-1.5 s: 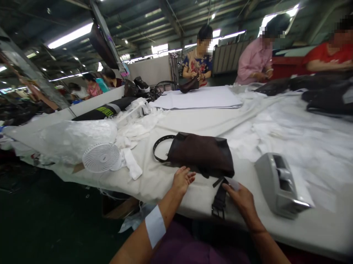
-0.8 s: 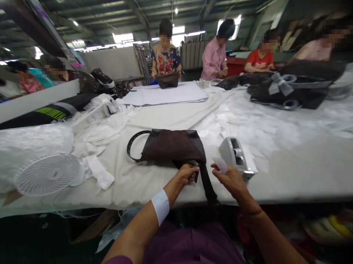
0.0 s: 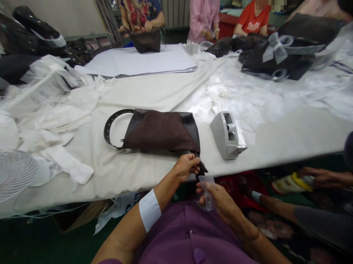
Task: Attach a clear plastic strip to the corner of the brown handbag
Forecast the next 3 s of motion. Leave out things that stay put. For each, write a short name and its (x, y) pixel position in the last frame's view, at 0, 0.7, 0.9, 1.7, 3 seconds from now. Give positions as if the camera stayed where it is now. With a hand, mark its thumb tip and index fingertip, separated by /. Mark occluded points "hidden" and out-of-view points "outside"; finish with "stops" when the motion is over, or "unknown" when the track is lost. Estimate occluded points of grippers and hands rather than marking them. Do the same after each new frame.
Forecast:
clear plastic strip: (208, 191) (209, 188) (205, 186) (198, 181) (188, 174)
left hand: (203, 159)/(198, 162) (201, 162)/(196, 165) (200, 162)/(195, 165) (198, 165)/(192, 166) (196, 158)/(192, 161)
right hand: (205, 181)/(199, 185) (203, 188)/(200, 186) (200, 188)/(199, 186) (194, 179)/(192, 180) (191, 154)/(192, 156)

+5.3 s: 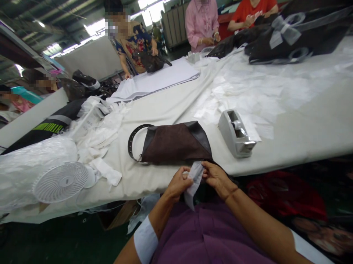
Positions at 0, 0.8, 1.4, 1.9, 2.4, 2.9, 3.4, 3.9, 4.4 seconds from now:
brown suede handbag with black trim: (175, 143) (177, 144) (176, 144) (173, 145) (173, 145) (174, 144) (171, 146) stops
clear plastic strip: (193, 183) (200, 169) (191, 187) (199, 171) (198, 171) (198, 172) (195, 172) (199, 172) (200, 170)
left hand: (192, 179)/(190, 172) (201, 166)/(200, 166) (204, 169)/(202, 170) (195, 172)/(199, 171) (197, 173)/(197, 172) (194, 168)/(196, 174) (196, 170)/(198, 169) (198, 170)/(199, 170) (197, 171)/(199, 172)

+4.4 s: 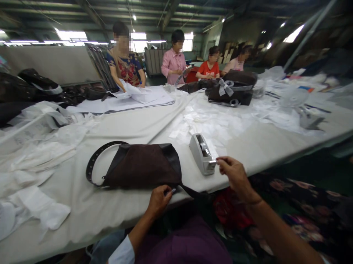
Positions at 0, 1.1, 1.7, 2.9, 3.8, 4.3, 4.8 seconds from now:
clear plastic strip: (174, 191) (173, 191) (173, 191) (172, 191) (168, 201) (166, 223) (166, 218)
piece of clear adhesive tape: (212, 161) (207, 152) (211, 153) (179, 193) (170, 198) (172, 194) (174, 194)
left hand: (171, 191)/(172, 193) (170, 192)/(171, 193) (170, 192)/(171, 193) (170, 192)/(171, 193) (167, 200)/(169, 201) (171, 196)/(172, 197) (172, 196)/(171, 199)
right hand: (214, 164)/(213, 162) (204, 151)/(207, 151) (211, 154)/(215, 154) (183, 203)/(187, 204) (168, 198)/(173, 203) (170, 193)/(172, 195) (171, 193)/(180, 201)

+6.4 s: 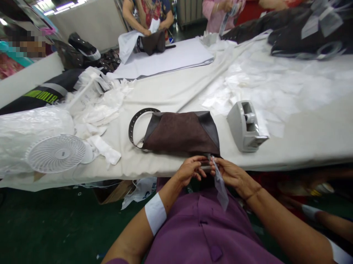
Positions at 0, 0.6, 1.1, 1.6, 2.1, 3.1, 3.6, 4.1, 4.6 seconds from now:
clear plastic strip: (220, 185) (222, 187) (221, 188) (219, 186) (219, 186) (218, 182) (218, 177) hidden hidden
piece of clear adhesive tape: (205, 167) (206, 165) (204, 164) (206, 166) (206, 165) (206, 158) (209, 158) hidden hidden
left hand: (202, 166)/(207, 158) (202, 162)/(201, 164) (201, 162)/(198, 163) (203, 167)/(207, 160) (202, 162)/(202, 166) (200, 156)/(195, 156) (207, 156)/(201, 157) (217, 155)/(213, 155) (225, 154)/(227, 153)
right hand: (210, 161)/(211, 160) (211, 160)/(213, 160) (211, 160)/(213, 161) (212, 160)/(213, 161) (212, 159)/(213, 160) (213, 158)/(212, 160) (213, 158)/(213, 164) (216, 161)/(213, 166) (218, 163)/(218, 168)

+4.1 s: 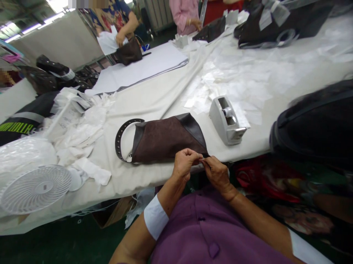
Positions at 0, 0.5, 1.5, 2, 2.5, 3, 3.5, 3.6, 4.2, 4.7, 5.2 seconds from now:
brown suede handbag with black trim: (169, 139) (166, 141) (167, 142) (162, 146) (164, 146) (166, 146) (165, 146) (166, 145) (168, 144) (169, 144) (171, 143)
clear plastic strip: hidden hidden (211, 182) (210, 189) (210, 194) (206, 193) (208, 196) (208, 197) (210, 195) (212, 196) (214, 195)
left hand: (202, 155)/(198, 156) (208, 154)/(210, 152) (206, 165)/(201, 168) (204, 164)/(201, 167) (192, 167)/(194, 171) (187, 168)/(193, 173) (191, 173)/(191, 175) (192, 175)/(190, 173) (191, 173)/(192, 174) (190, 170)/(195, 174) (195, 174)/(193, 174)
right hand: (203, 161)/(203, 166) (206, 162)/(207, 167) (204, 169)/(208, 168) (204, 170)/(200, 166) (198, 172)/(201, 172) (196, 171)/(196, 172) (197, 172)/(197, 172) (197, 172)/(197, 173) (199, 170)/(197, 171) (199, 171)/(200, 174) (201, 171)/(202, 174)

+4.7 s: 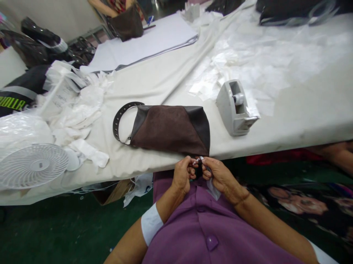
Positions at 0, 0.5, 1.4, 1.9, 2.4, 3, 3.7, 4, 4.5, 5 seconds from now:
left hand: (191, 158)/(196, 162) (196, 162)/(193, 162) (194, 160)/(192, 163) (198, 167)/(196, 161) (194, 162)/(194, 164) (188, 155)/(189, 160) (197, 159)/(196, 163) stops

